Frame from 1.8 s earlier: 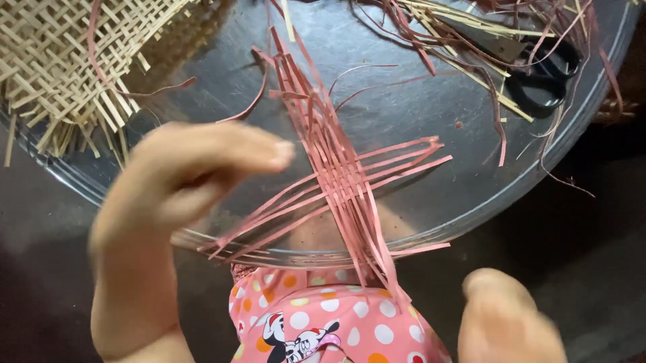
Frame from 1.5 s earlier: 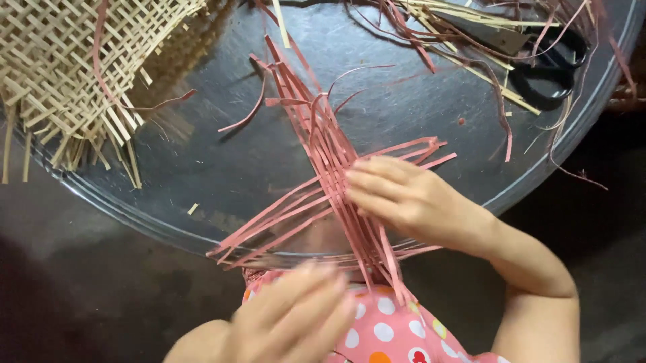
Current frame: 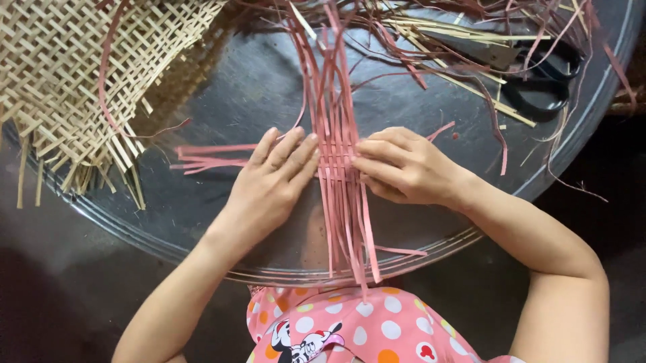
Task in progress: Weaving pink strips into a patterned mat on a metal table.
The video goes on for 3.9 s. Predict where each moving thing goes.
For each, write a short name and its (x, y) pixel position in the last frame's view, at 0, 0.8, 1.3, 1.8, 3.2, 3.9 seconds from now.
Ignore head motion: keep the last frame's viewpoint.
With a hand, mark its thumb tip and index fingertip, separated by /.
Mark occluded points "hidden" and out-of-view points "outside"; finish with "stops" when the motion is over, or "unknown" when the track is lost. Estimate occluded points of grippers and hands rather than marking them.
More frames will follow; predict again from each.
left hand: (306, 174)/(323, 155) (320, 181)/(322, 169) (320, 183)/(324, 164) (319, 182)/(325, 163) (315, 188)/(337, 133) (317, 194)/(337, 137)

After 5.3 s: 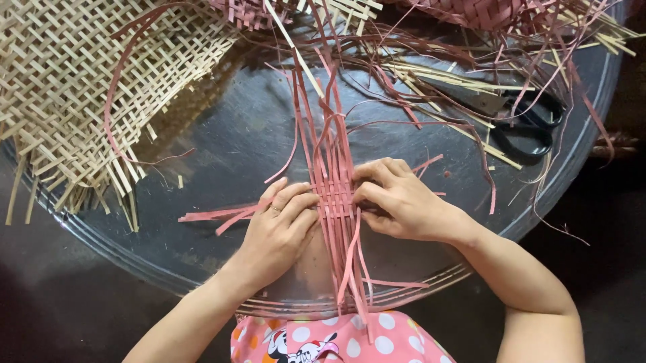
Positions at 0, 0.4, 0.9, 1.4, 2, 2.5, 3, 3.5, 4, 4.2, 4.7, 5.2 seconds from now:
left hand: (322, 218)/(320, 213) (321, 216)/(316, 212) (316, 212)/(312, 210) (307, 241)/(309, 233) (310, 220)/(315, 207) (313, 223)/(319, 206) (313, 222)/(338, 206) (313, 223)/(337, 207) (313, 224)/(334, 208) (314, 227)/(336, 208) (316, 232)/(335, 210) (315, 226)/(322, 202)
right hand: (360, 215)/(355, 201) (361, 211)/(357, 199) (363, 206)/(358, 196) (366, 216)/(359, 209) (358, 198)/(361, 196) (360, 201)/(361, 197) (356, 189)/(355, 180) (353, 187)/(356, 182) (358, 201)/(358, 189) (356, 205)/(364, 195) (356, 198)/(367, 196) (359, 201)/(362, 193)

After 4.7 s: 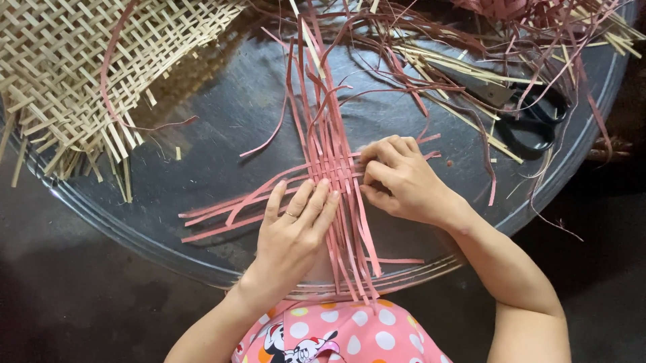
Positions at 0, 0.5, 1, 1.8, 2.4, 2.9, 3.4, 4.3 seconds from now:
left hand: (318, 216)/(339, 195) (318, 210)/(326, 186) (319, 197)/(311, 199) (314, 199)/(305, 201) (314, 199)/(305, 201) (318, 227)/(331, 213) (319, 188)/(313, 162) (322, 194)/(317, 156)
right hand: (360, 185)/(372, 183) (364, 187)/(367, 179) (345, 191)/(339, 174) (336, 186)/(340, 180) (336, 182)/(341, 179) (334, 192)/(338, 187) (335, 187)/(333, 174) (332, 197)/(331, 156)

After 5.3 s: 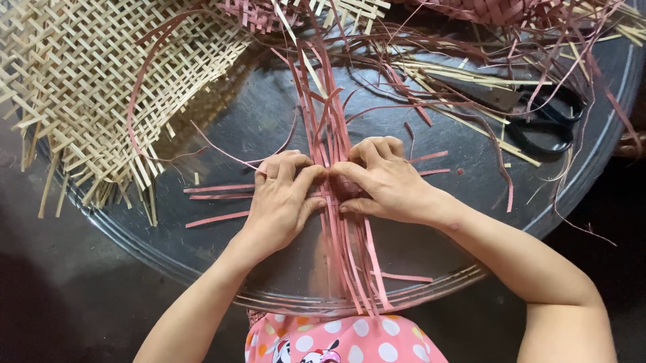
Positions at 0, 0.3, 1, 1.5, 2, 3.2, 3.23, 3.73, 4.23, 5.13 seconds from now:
pink strip weaving: (331, 185) (336, 187) (331, 204) (330, 206) (330, 208) (342, 203) (344, 203) (268, 179) stops
left hand: (328, 202)/(325, 174) (328, 204)/(324, 174) (301, 224)/(308, 216) (298, 229)/(306, 225) (297, 231)/(305, 230) (335, 279)/(353, 270) (336, 283)/(354, 271) (507, 125)/(511, 119) (436, 80)/(431, 78) unknown
right hand: (340, 210)/(334, 167) (352, 205)/(340, 174) (363, 218)/(343, 190) (360, 213)/(342, 192) (363, 215)/(341, 193) (326, 248)/(297, 202) (328, 249)/(298, 203) (344, 241)/(326, 204) (334, 247)/(313, 194) (307, 237)/(285, 177)

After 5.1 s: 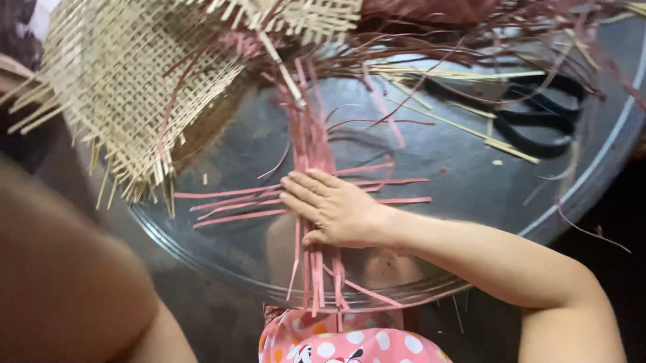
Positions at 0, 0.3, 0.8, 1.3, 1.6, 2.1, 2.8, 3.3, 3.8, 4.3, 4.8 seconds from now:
long pink strip: hidden hidden (189, 159) (186, 157) (188, 160) (179, 140) (205, 157) (197, 147) (109, 148) (217, 162) (234, 151)
large beige woven mat: (136, 91) (136, 91) (136, 91) (136, 91) (136, 91) (136, 91) (136, 91) (136, 91) (112, 114) stops
right hand: (301, 249)/(275, 196) (244, 254)/(220, 198) (242, 257)/(225, 212) (252, 250)/(235, 212) (261, 245)/(239, 208) (263, 247)/(244, 210) (268, 246)/(251, 206) (267, 246)/(251, 207) (268, 248)/(251, 206) (276, 248)/(257, 205) (274, 252)/(262, 209)

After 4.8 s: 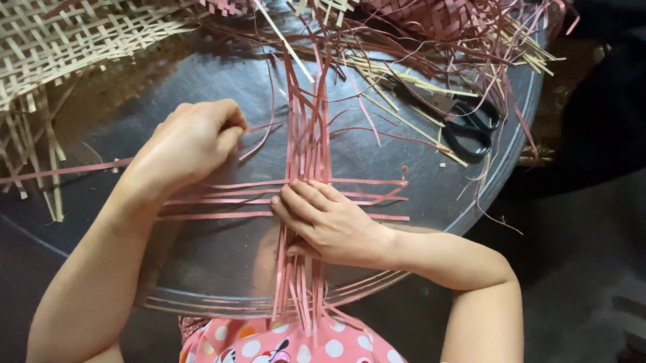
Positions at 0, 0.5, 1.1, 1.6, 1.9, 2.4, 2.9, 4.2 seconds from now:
long pink strip: (245, 130) (258, 98) (265, 122) (275, 144) (278, 153) (281, 150) (274, 147) (270, 134)
left hand: (238, 130)/(240, 135) (252, 99)/(259, 97) (234, 114)/(262, 122) (260, 157)/(266, 159) (262, 170)/(267, 175) (266, 163)/(267, 160) (281, 180)/(257, 169) (257, 124)/(269, 139)

